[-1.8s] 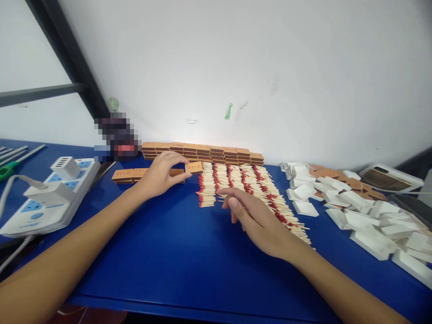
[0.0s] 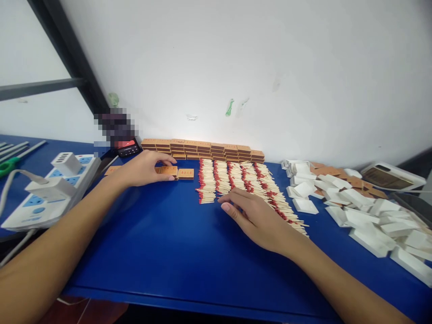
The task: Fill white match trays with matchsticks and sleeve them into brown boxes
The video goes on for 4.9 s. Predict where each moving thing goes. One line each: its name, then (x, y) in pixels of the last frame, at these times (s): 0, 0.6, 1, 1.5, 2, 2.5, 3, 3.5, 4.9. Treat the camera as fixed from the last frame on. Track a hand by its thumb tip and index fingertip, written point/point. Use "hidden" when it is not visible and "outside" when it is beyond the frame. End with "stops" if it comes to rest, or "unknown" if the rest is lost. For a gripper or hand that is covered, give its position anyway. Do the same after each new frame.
row of stacked brown matchboxes: (162, 171) (141, 173) stops
white match tray: (304, 189) (304, 189) (304, 189) (304, 189) (304, 189) (305, 188) (254, 212) (230, 228) (210, 213)
left hand: (177, 179)/(177, 165) (176, 179)/(178, 165) (181, 164)/(178, 169) (194, 180)/(189, 183) (194, 186)/(189, 187) (195, 188)/(190, 189) (198, 195)/(193, 197) (214, 238)/(219, 208) (206, 222)/(203, 213)
right hand: (223, 204)/(218, 207) (225, 204)/(223, 207) (234, 191)/(236, 201) (320, 148)/(318, 153) (313, 173)/(319, 179) (316, 187)/(317, 190) (250, 199)/(247, 203) (239, 237)/(237, 221) (224, 202)/(226, 206)

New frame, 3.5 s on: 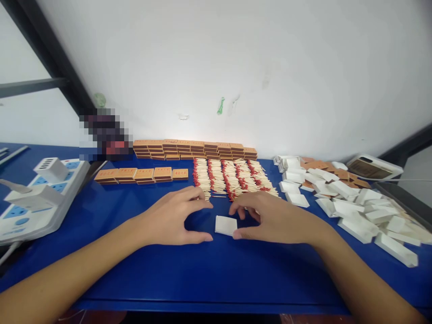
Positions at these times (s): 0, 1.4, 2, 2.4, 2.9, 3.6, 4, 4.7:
white match tray: (225, 226) (204, 213) (205, 212) (206, 213) (203, 211) (204, 211) (203, 211) (207, 212)
red-tipped matchstick: hidden (210, 204) (209, 218) (211, 219) (209, 216) hidden hidden hidden
red-tipped matchstick: hidden hidden hidden hidden (218, 192) (208, 211) (207, 214) hidden
left hand: (211, 237)/(215, 207) (202, 222)/(199, 212) (204, 221)/(204, 209) (205, 222)/(203, 209) (203, 218)/(202, 208) (204, 220)/(202, 209) (203, 218)/(204, 205) (204, 219)/(205, 206)
right hand: (235, 234)/(233, 219) (219, 201)/(221, 204) (213, 214)/(214, 217) (225, 189)/(226, 191) (223, 191)/(225, 195) (215, 208)/(214, 212) (212, 210)/(209, 215) (228, 189)/(224, 190)

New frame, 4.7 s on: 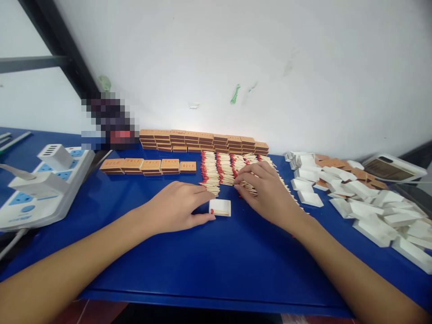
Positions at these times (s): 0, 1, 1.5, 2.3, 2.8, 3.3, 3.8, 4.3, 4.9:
red-tipped matchstick: hidden (225, 188) (219, 210) hidden hidden hidden hidden hidden hidden
red-tipped matchstick: hidden hidden hidden hidden (226, 189) (227, 196) (224, 200) (221, 205) (220, 209)
left hand: (213, 214)/(214, 201) (212, 222)/(207, 211) (211, 215)/(213, 201) (212, 219)/(210, 206) (212, 220)/(210, 208) (210, 214)/(214, 200) stops
right hand: (238, 184)/(234, 185) (230, 187)/(231, 192) (231, 196)/(232, 199) (233, 189)/(232, 192) (231, 188)/(233, 191) (237, 195)/(236, 197) (235, 200)/(235, 204) (231, 202)/(232, 204) (228, 203)/(227, 205)

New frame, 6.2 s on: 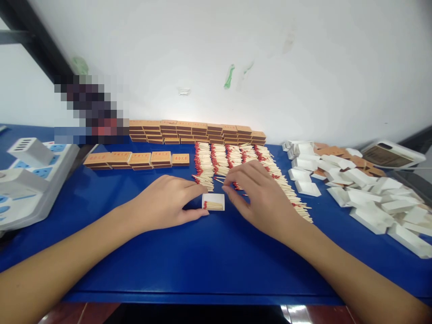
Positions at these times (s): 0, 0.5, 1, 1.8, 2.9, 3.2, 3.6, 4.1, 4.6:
red-tipped matchstick: hidden (221, 182) (220, 178) (213, 204) (212, 204) hidden hidden hidden hidden
red-tipped matchstick: hidden hidden hidden hidden hidden hidden hidden (222, 176) (212, 198)
left hand: (205, 210)/(206, 196) (206, 212)/(204, 199) (206, 212)/(202, 201) (207, 211)/(196, 203) (207, 214)/(203, 201) stops
right hand: (228, 187)/(226, 190) (227, 181)/(230, 186) (227, 182)/(228, 187) (220, 197)/(219, 201) (220, 201)/(217, 204) (227, 180)/(228, 183) (225, 174)/(227, 177) (229, 174)/(231, 179) (221, 198)/(223, 202)

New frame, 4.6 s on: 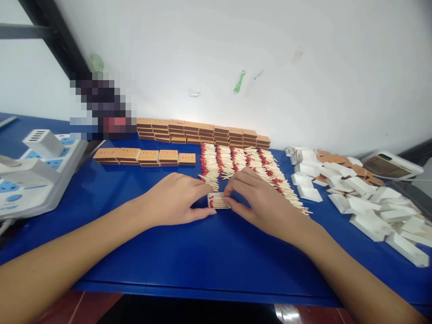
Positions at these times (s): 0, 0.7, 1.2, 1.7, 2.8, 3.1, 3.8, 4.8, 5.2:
red-tipped matchstick: hidden hidden hidden (225, 177) (226, 178) (227, 180) (225, 181) (221, 201) hidden
right hand: (227, 198)/(229, 202) (231, 188)/(231, 193) (232, 177)/(231, 180) (231, 176)/(230, 180) (231, 179)/(233, 182) (234, 179)/(236, 184) (231, 180)/(232, 185) (236, 185)/(233, 189) (229, 204)/(232, 209)

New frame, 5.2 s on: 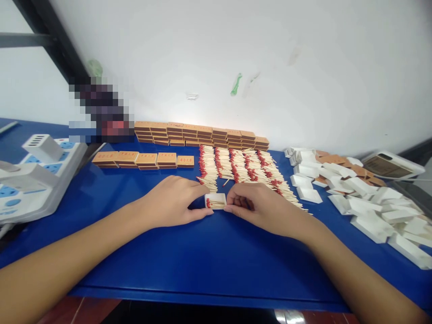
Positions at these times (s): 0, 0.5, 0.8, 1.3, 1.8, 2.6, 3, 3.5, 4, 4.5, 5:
red-tipped matchstick: hidden hidden hidden hidden (224, 182) (217, 200) (216, 202) (216, 203) hidden hidden hidden
right hand: (227, 207)/(231, 212) (233, 183)/(230, 185) (225, 188)/(230, 193) (224, 193)/(226, 198) (230, 182)/(234, 188) (224, 202)/(225, 204) (229, 201)/(226, 205) (225, 200)/(224, 205) (224, 204)/(217, 208) (223, 205)/(214, 207) (239, 176)/(237, 181)

